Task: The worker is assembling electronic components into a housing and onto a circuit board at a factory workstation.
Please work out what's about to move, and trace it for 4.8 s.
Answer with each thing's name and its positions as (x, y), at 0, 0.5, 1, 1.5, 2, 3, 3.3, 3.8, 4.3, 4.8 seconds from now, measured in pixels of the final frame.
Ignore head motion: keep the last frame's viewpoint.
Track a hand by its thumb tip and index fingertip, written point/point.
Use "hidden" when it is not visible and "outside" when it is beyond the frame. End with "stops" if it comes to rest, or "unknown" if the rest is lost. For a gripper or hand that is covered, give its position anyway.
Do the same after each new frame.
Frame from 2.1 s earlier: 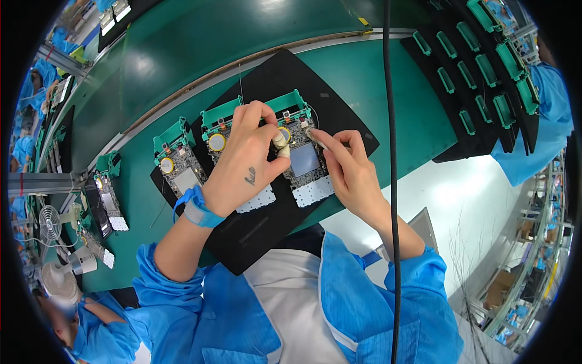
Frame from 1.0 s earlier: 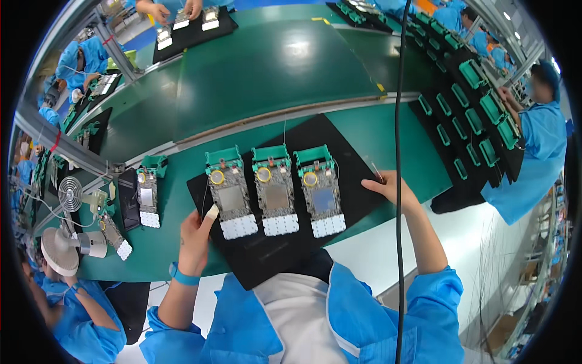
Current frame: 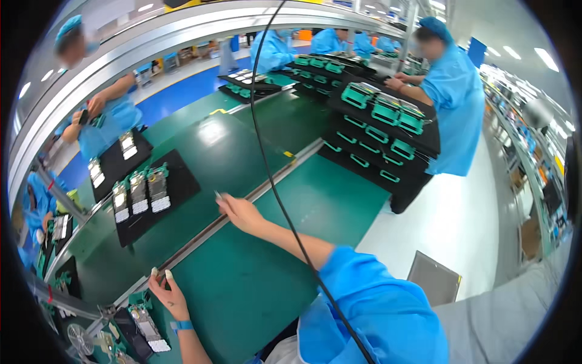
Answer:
black foam tray: (387, 118) (387, 118) (387, 118) (387, 118) (387, 130) (259, 264) stops
stack of black trays with boards: (373, 155) (378, 156) (365, 170) stops
metal tweezers: (219, 197) (291, 206) (355, 211) (402, 214) (446, 154) (305, 344) (286, 193) (269, 229) (249, 269) (243, 269)
circuit board with green housing: (411, 118) (411, 118) (411, 118) (411, 118) (411, 118) (411, 118) (411, 118) (411, 118) (241, 287) (237, 290)
left hand: (167, 273)/(155, 268) (290, 239)/(288, 232) (337, 169)/(335, 169) (330, 136)/(326, 139) (327, 106)/(321, 108) (201, 234)/(200, 232) (220, 323)/(228, 330) (197, 285)/(184, 278) (231, 303)/(226, 296) (228, 299)/(225, 293)
right hand: (225, 201)/(225, 198) (415, 184)/(415, 183) (386, 207)/(395, 198) (393, 217)/(395, 221) (437, 154)/(436, 166) (318, 335)/(309, 330) (294, 196)/(296, 193) (295, 243)/(294, 236) (245, 279)/(247, 277) (240, 281)/(238, 274)

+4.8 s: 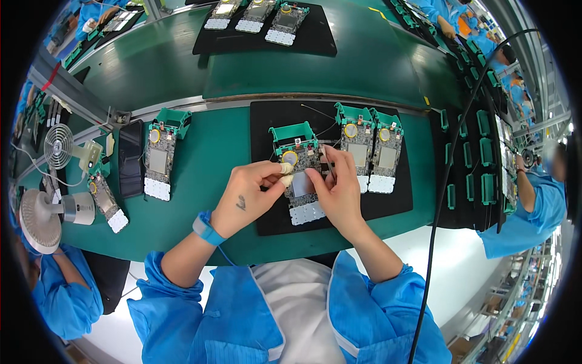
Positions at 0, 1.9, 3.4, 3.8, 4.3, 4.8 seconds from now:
metal tweezers: (326, 159) hidden (343, 143) (343, 150) (356, 140) (339, 170)
circuit board with green housing: (299, 176) (301, 174) (285, 160) stops
circuit board with green housing: (356, 147) (356, 147) (343, 157) (343, 155) (346, 156) (336, 170)
left hand: (285, 180)/(287, 171) (286, 182)/(286, 167) (322, 156)/(327, 144) (323, 158)/(328, 147) (325, 161)/(326, 149) (318, 168)/(322, 156)
right hand: (313, 169)/(315, 161) (315, 199)/(306, 173) (340, 150)/(342, 150) (339, 156)/(343, 147) (358, 151)/(359, 146) (334, 173)/(338, 161)

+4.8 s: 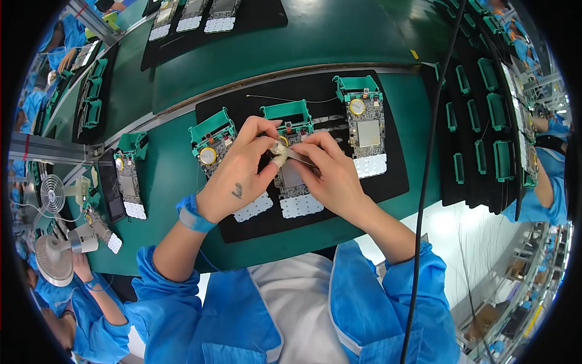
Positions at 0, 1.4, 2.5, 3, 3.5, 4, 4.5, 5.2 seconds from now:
metal tweezers: (302, 159) (313, 148) hidden (387, 112) (367, 127) (369, 135) (361, 132) (356, 142)
circuit board with green housing: (294, 162) (296, 160) (294, 158) (287, 148) stops
circuit board with green housing: (365, 126) (365, 126) (365, 126) (362, 131) (360, 145) (350, 149) (354, 150) (358, 150)
left hand: (276, 163)/(276, 148) (279, 168)/(272, 151) (280, 168)/(272, 153) (316, 158)/(324, 139) (340, 133)/(349, 117) (326, 146)/(332, 132) (330, 149)/(329, 134) (330, 150)/(325, 135)
right hand: (297, 163)/(298, 149) (324, 162)/(315, 142) (311, 183)/(294, 157) (378, 117)/(372, 120) (366, 133)/(357, 145) (356, 145)/(363, 132) (356, 141)/(360, 132) (367, 163)/(356, 141)

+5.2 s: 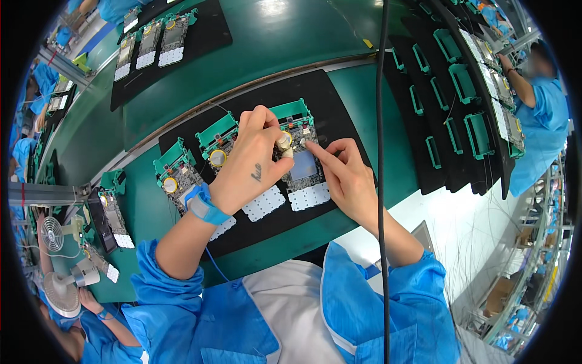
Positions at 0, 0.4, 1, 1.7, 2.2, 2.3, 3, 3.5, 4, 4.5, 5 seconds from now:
black foam tray: (266, 164) (266, 164) (266, 164) (186, 47) (170, 45) stops
black foam tray: (484, 96) (484, 96) (484, 96) (484, 96) (484, 96) (478, 96) (486, 101) (406, 143) (258, 193) stops
metal tweezers: (311, 147) (314, 158) (365, 140) (320, 46) (519, 165) (508, 162) (510, 174) (489, 217) (363, 112) (280, 172) (240, 178)
circuit board with green housing: (301, 157) (298, 158) (168, 18) stops
circuit board with green housing: (485, 53) (485, 53) (485, 53) (485, 53) (485, 53) (485, 53) (485, 53) (485, 53) (485, 53) (259, 175) (258, 183)
left hand: (284, 161)/(277, 146) (285, 160)/(279, 145) (192, 190)/(166, 174) (123, 84)/(129, 81) (168, 81)/(148, 71) (213, 89)/(203, 70) (439, 62)/(441, 66) (229, 55)/(265, 71) (246, 290)/(254, 296) (220, 188)/(212, 171) (210, 202)/(195, 189)
right hand: (328, 166)/(310, 146) (325, 174)/(300, 151) (350, 155)/(371, 139) (310, 56)/(310, 61) (518, 157)/(514, 177) (506, 159)/(500, 177) (500, 168)/(494, 181) (463, 214)/(468, 211) (350, 134)/(358, 124) (286, 179)/(278, 164) (243, 184)/(238, 198)

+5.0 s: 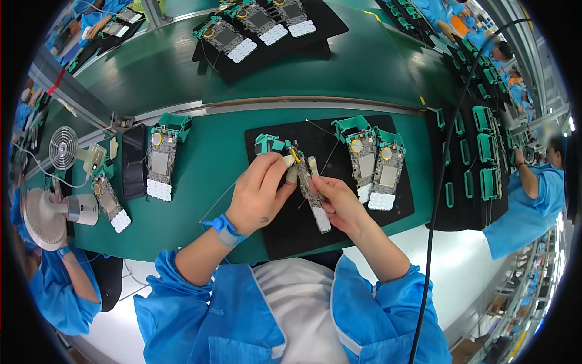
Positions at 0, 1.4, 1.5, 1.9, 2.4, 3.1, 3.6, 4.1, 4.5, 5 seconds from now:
metal tweezers: (314, 168) (317, 181) (327, 175) (314, 186) (313, 188) (308, 192) (310, 193) (301, 190) (307, 189) (306, 190)
left hand: (289, 178)/(288, 161) (285, 196)/(287, 182) stops
right hand: (315, 174)/(305, 185) (314, 188)/(313, 174) (325, 185)/(323, 168) (324, 209)/(312, 186) (323, 206)/(316, 183) (321, 209)/(310, 188) (322, 210)/(311, 189) (316, 209)/(304, 189) (318, 207)/(310, 186) (319, 208)/(309, 187)

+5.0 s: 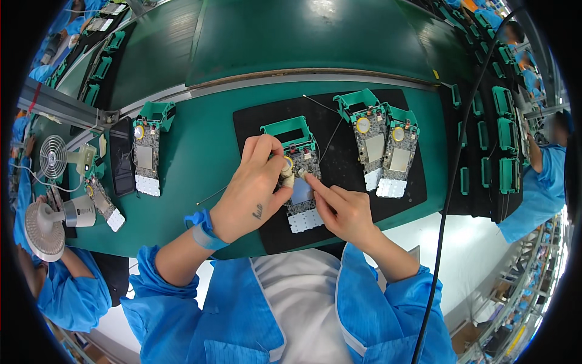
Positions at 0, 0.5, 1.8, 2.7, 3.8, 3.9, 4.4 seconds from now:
metal tweezers: (306, 177) (301, 177) (371, 147) (350, 168) (368, 160) (360, 165) (348, 173)
circuit board with green housing: (297, 177) (297, 176) (287, 166) stops
circuit board with green housing: (369, 138) (369, 138) (361, 171) (349, 172) (356, 174) stops
left hand: (282, 190)/(281, 170) (282, 190)/(283, 171) (341, 157)/(351, 146) (324, 171)/(333, 159) (329, 179)/(334, 163) (329, 178)/(331, 163) (330, 182)/(329, 166)
right hand: (321, 196)/(309, 174) (318, 201)/(302, 177) (367, 152)/(357, 162) (350, 172)/(352, 162) (371, 174)/(368, 154) (370, 184)/(365, 161) (358, 192)/(355, 169)

